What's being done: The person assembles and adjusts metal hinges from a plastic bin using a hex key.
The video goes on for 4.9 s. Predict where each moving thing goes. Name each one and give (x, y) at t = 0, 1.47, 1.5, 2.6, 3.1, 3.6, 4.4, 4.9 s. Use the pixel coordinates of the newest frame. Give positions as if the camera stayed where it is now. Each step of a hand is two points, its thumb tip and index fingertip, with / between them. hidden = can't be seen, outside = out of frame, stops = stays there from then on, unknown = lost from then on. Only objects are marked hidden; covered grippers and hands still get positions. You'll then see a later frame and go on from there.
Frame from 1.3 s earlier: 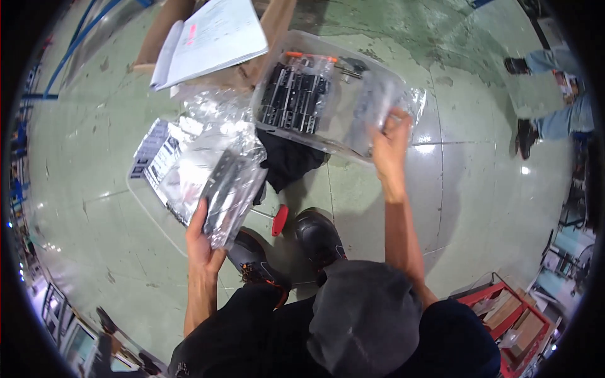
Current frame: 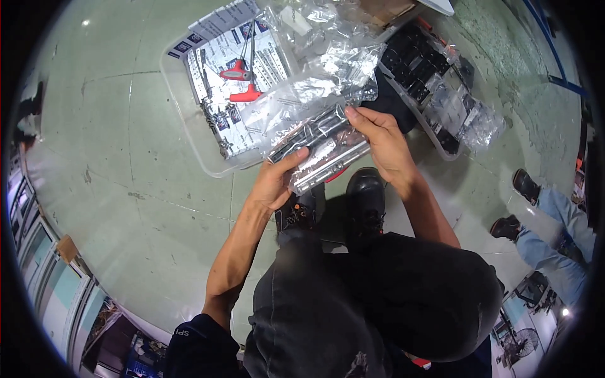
clear plastic bag of hinge parts: (317, 146) (322, 177) stops
left hand: (306, 152)/(309, 132) (280, 180)/(312, 174) (280, 180)/(312, 174) (282, 176)/(318, 171) (287, 172)/(322, 168) unknown
right hand: (349, 111)/(335, 119) (350, 154)/(357, 171) (351, 154)/(357, 171) (348, 154)/(348, 160) (351, 148)/(355, 162) stops

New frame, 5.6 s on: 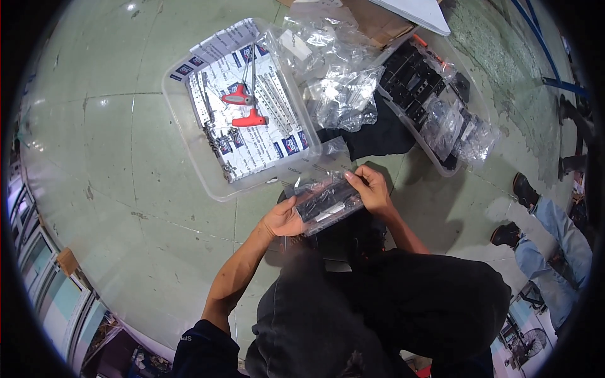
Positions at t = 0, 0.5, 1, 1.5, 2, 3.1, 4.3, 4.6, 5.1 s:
clear plastic bag of hinge parts: (323, 198) (324, 197) (324, 198) (271, 195) (258, 167) (315, 218) (321, 222) (319, 221) (318, 226)
red T-handle hex key: hidden hidden hidden (337, 192) (361, 203) hidden (341, 190) stops
right hand: (348, 174)/(357, 184) (352, 172)/(358, 183) (351, 172)/(351, 182) (348, 190)/(338, 182) (358, 204)/(355, 197) (312, 227)/(314, 188) (324, 205)/(335, 203) (329, 204)/(331, 217) (326, 200)/(332, 204)

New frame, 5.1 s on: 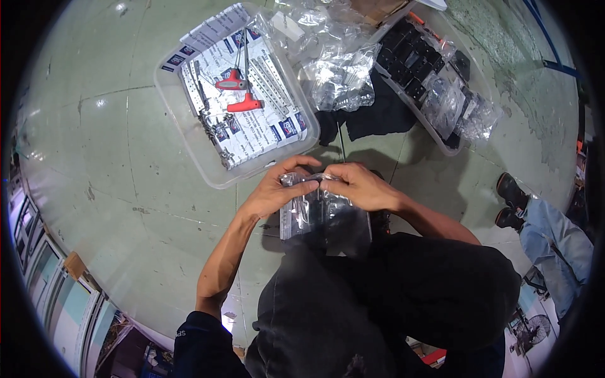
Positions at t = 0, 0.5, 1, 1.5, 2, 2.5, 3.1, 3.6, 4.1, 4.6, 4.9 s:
clear plastic bag of hinge parts: (320, 210) (321, 215) (307, 220) (303, 221) (294, 211) (260, 196) (204, 161) (243, 127) (278, 134) (278, 121) (275, 123)
left hand: (316, 187)/(318, 171) (321, 186)/(317, 192) (328, 188)/(327, 192) (317, 186)/(320, 187) (298, 222)/(294, 171) (253, 186)/(224, 150) (192, 154)/(182, 124) (250, 130)/(272, 97) (269, 142)/(296, 115) (277, 131)/(276, 120) (273, 127)/(273, 117)
right hand: (327, 183)/(333, 186) (322, 193)/(332, 192) (338, 224)/(332, 217) (356, 290)/(369, 278) (346, 288)/(362, 272) (449, 275)/(438, 267) (397, 49)/(422, 32) (285, 128)/(284, 118) (309, 108)/(296, 115) (322, 107)/(310, 112) (321, 106)/(311, 110)

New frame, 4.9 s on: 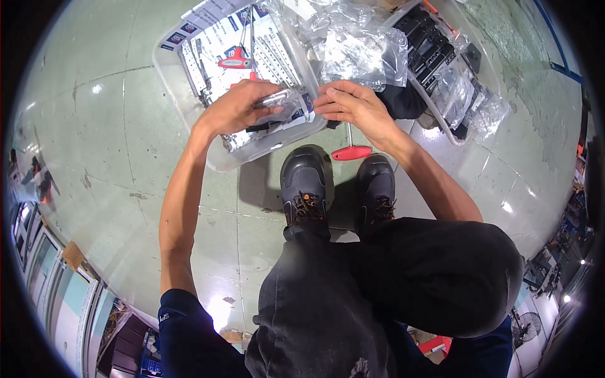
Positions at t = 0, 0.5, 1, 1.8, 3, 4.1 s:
clear plastic bag of hinge parts: (282, 104) (249, 101) (280, 123) (323, 149) (268, 157) (215, 127)
left hand: (279, 108)/(279, 97) (250, 82)/(248, 63) (236, 97)/(256, 89) (307, 113)/(319, 111) (237, 66)/(243, 80) (189, 94)/(201, 97)
right hand: (332, 88)/(319, 91) (323, 95)/(312, 92) (295, 104)/(300, 100) (332, 123)/(341, 110) (324, 243)/(333, 228) (398, 40)/(404, 26)

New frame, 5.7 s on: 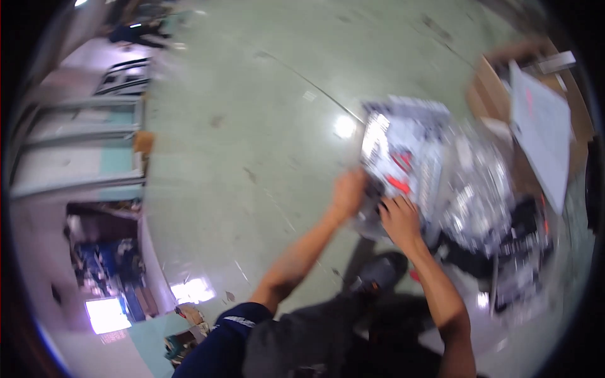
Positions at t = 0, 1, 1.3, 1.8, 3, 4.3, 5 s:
clear plastic bag of hinge parts: (372, 200) (351, 186) (354, 184) (353, 181) (370, 192) (515, 176) hidden
left hand: (360, 180)/(357, 177) (357, 172)/(357, 167) (348, 167)/(354, 163) (342, 176)/(347, 160) (350, 193)/(350, 195) (349, 171)/(348, 165) (352, 188)/(352, 174)
right hand: (380, 209)/(381, 201) (354, 195)/(353, 195) (357, 200)/(357, 197) (352, 203)/(355, 200) (391, 197)/(391, 195) (512, 191)/(520, 196) (487, 316)/(514, 290)

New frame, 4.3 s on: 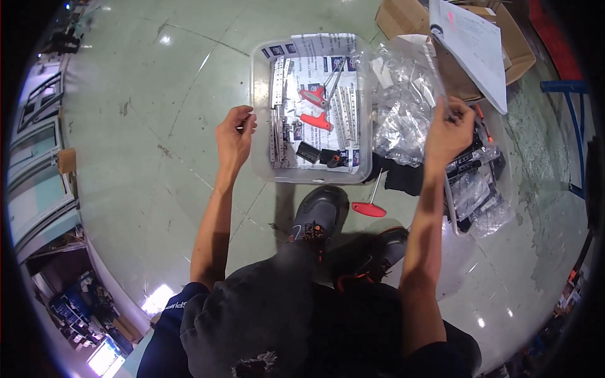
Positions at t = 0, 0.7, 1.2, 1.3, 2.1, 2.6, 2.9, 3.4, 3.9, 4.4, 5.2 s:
black hinge leaf: (308, 152) (308, 152) (308, 152) (308, 152) (308, 152) (306, 155) (278, 126) (266, 96) (270, 95) (268, 102) (297, 138)
steel hinge pin: (278, 145) (278, 145) (276, 133) (277, 133) (341, 135) (382, 123) (351, 105) (311, 105) (323, 119) (334, 95) (346, 129)
left hand: (252, 114)/(251, 109) (261, 133)/(258, 118) (268, 134)/(270, 117) (267, 129)/(267, 118) (309, 102)/(310, 91) (298, 162)/(304, 149) (277, 126)/(280, 111) (252, 76)/(262, 64) (243, 71)/(272, 68) (257, 74)/(278, 79) (274, 114)/(297, 110)
right hand: (440, 101)/(450, 104) (468, 201)/(490, 160) (429, 113)/(429, 132) (412, 109)/(417, 127) (321, 133)/(327, 122) (395, 98)/(384, 112) (381, 107)/(378, 113) (318, 145)/(315, 129) (314, 147)/(319, 138) (303, 157)/(310, 148) (351, 115)/(353, 129)

